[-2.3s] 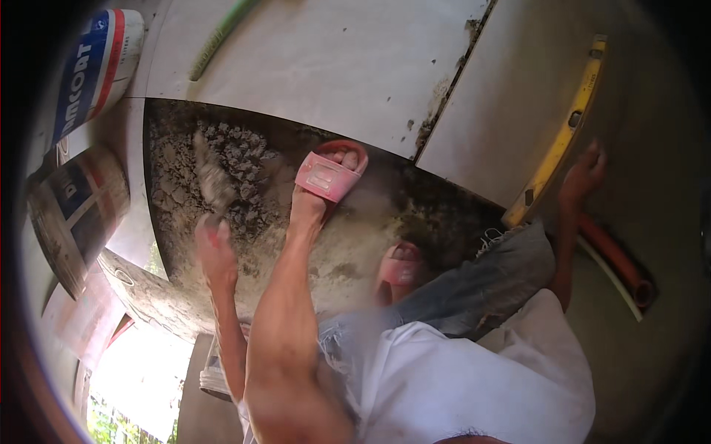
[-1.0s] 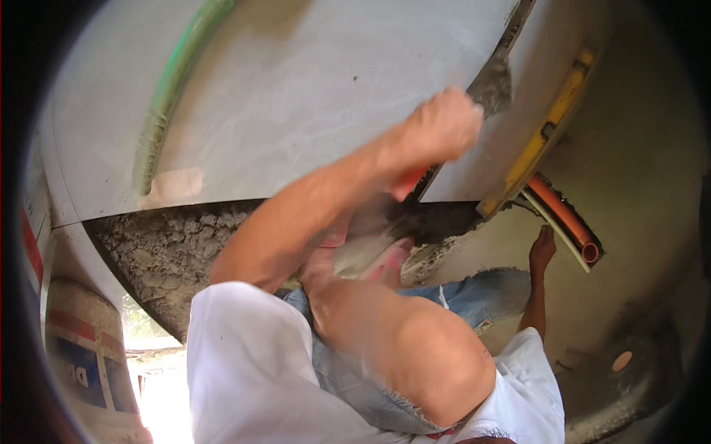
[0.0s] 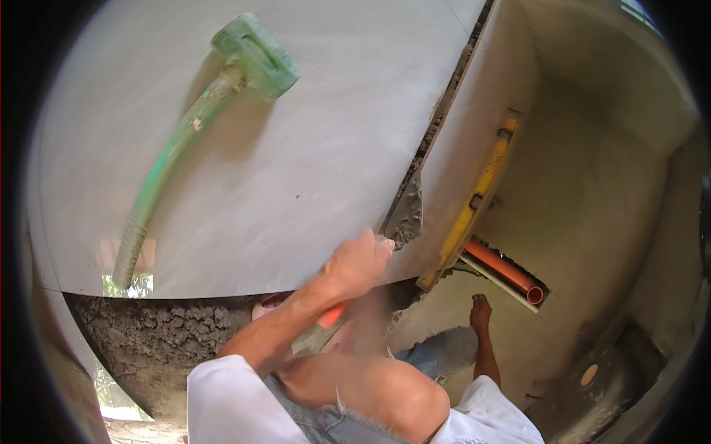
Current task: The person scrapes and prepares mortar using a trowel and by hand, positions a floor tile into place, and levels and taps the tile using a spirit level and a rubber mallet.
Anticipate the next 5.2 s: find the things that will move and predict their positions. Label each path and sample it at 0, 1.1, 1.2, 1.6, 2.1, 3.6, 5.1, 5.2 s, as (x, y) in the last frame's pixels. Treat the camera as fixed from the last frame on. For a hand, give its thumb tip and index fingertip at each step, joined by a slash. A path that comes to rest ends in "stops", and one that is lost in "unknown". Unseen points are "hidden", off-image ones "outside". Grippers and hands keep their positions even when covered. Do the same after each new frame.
trowel with orange handle: (383, 244) (419, 143) (404, 176) (344, 291) (319, 319) (311, 342) hidden hidden
left hand: (384, 243)/(374, 238) (443, 136)/(403, 141) (428, 176)/(387, 178) (350, 287)/(335, 291) (320, 318)/(307, 318) (313, 337)/(297, 338) (299, 260)/(282, 241) (313, 244)/(300, 221)
right hand: (477, 296)/(475, 296) (460, 333)/(460, 328) (462, 323)/(462, 318) (465, 299)/(460, 299) (460, 293)/(455, 294) (463, 292)/(460, 294) (435, 264)/(442, 255) (434, 265)/(441, 256)

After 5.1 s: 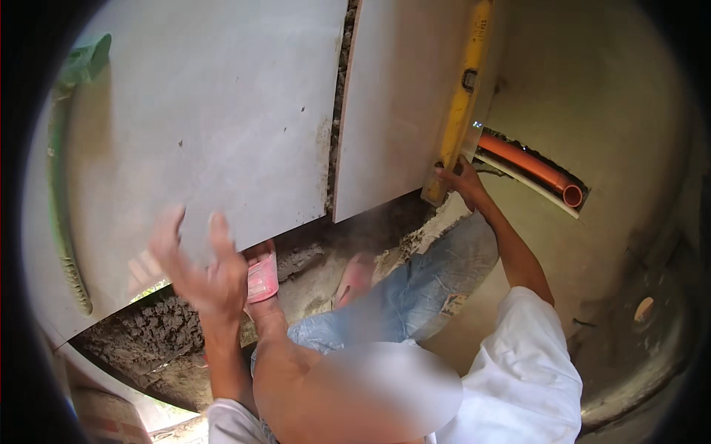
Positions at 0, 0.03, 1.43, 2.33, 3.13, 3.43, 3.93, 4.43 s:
yellow spirit level: (468, 83) (468, 83) (468, 80) (470, 81) outside (149, 33) (175, 68) (235, 110)
large beige floor tile: (405, 72) (405, 72) (405, 72) (405, 72) (405, 72) (405, 72) (403, 49) (404, 145)
left hand: (207, 224)/(171, 213) (216, 198)/(182, 181) (218, 58)/(194, 44) (220, 54)/(193, 41) (244, 76)/(199, 67) (188, 92)/(121, 100) (191, 130)/(126, 138) (338, 193)/(287, 182)
right hand: (437, 168)/(447, 155) (437, 169)/(446, 156) (441, 161)/(443, 159) (444, 159)/(442, 158) (207, 214)/(217, 180) (383, 106)/(377, 106) (453, 159)/(458, 158) (462, 152)/(451, 147)

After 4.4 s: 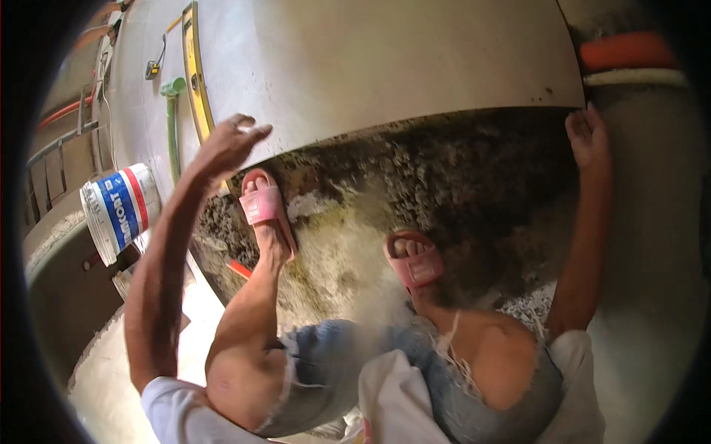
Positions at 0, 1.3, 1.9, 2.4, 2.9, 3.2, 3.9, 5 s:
trowel with orange handle: (231, 262) (242, 279) (299, 315) (270, 223) (413, 190) (403, 171) (406, 171) (406, 166)
left hand: (269, 126)/(253, 125) (243, 263)/(239, 274) (303, 312)/(306, 312) (275, 257)/(266, 249) (422, 209)/(408, 203) (410, 195)/(399, 185) (408, 193)/(396, 185) (402, 190)/(393, 183)
right hand: (590, 103)/(582, 105) (586, 101)/(595, 103) (585, 60)/(582, 64) (498, 143)/(493, 142) (469, 136)/(469, 130) (455, 127)/(455, 127) (460, 133)/(461, 120) (455, 131)/(467, 136)

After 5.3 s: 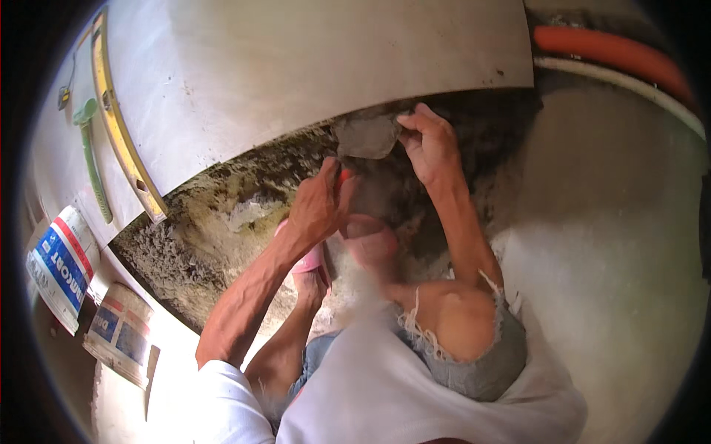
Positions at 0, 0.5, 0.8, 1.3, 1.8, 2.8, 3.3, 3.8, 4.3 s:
trowel with orange handle: (355, 155) (337, 182) (411, 166) (444, 150) (453, 144) (461, 141) (452, 138) (443, 153) (478, 220)
left hand: (352, 176)/(341, 169) (341, 195)/(331, 181) (415, 193)/(396, 187) (451, 167)/(435, 169) (462, 162)/(436, 161) (470, 155)/(448, 158) (466, 152)/(447, 152) (450, 168)/(432, 161) (477, 237)/(457, 236)
right hand: (405, 110)/(413, 110) (403, 137)/(408, 135) (468, 126)/(468, 129) (491, 110)/(489, 109) (504, 120)/(502, 115) (500, 105)/(501, 113) (483, 110)/(484, 103) (494, 115)/(490, 123) (571, 173)/(564, 161)

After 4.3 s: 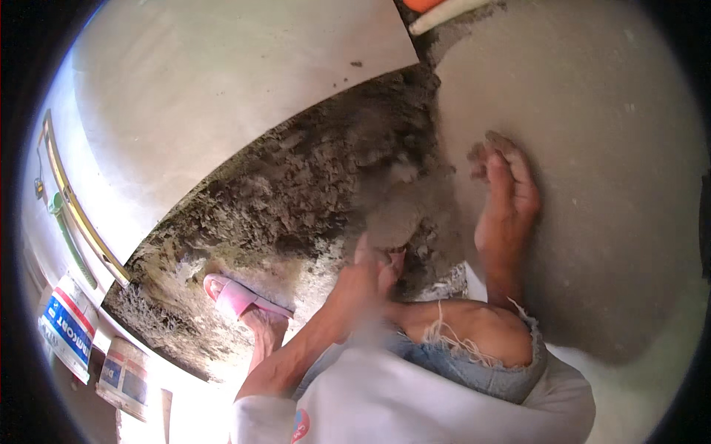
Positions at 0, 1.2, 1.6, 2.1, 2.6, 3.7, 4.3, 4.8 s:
trowel with orange handle: (387, 244) (360, 135) (359, 137) (361, 136) (228, 241) (269, 175) (207, 255) (209, 238)
left hand: (384, 267)/(366, 267) (372, 157)/(354, 161) (373, 152)/(356, 156) (363, 157)/(346, 165) (246, 263)/(243, 273) (275, 202)/(268, 201) (223, 270)/(223, 269) (218, 248)/(220, 245)
right hand: (485, 157)/(476, 143) (396, 87)/(393, 83) (395, 95)/(390, 86) (399, 85)/(397, 77) (253, 177)/(263, 180) (292, 132)/(294, 120) (210, 220)/(217, 213) (211, 201)/(213, 193)

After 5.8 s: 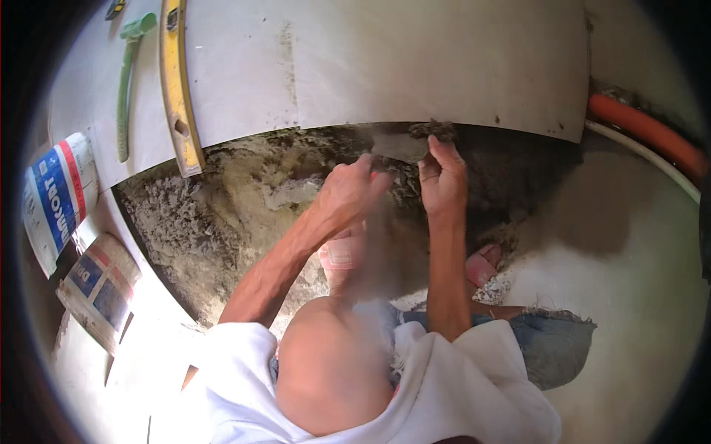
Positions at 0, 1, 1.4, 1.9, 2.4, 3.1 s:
trowel with orange handle: (387, 158) (315, 176) (331, 162) (333, 156) (335, 160) (269, 249)
left hand: (391, 173)/(372, 172) (316, 193)/(311, 179) (319, 177)/(318, 156) (323, 171)/(317, 159) (322, 178)/(306, 174) (232, 248)/(210, 241)
right hand: (437, 136)/(438, 134) (357, 163)/(363, 150) (365, 143)/(372, 145) (372, 139)/(378, 129) (376, 143)/(382, 136) (468, 106)/(488, 91)

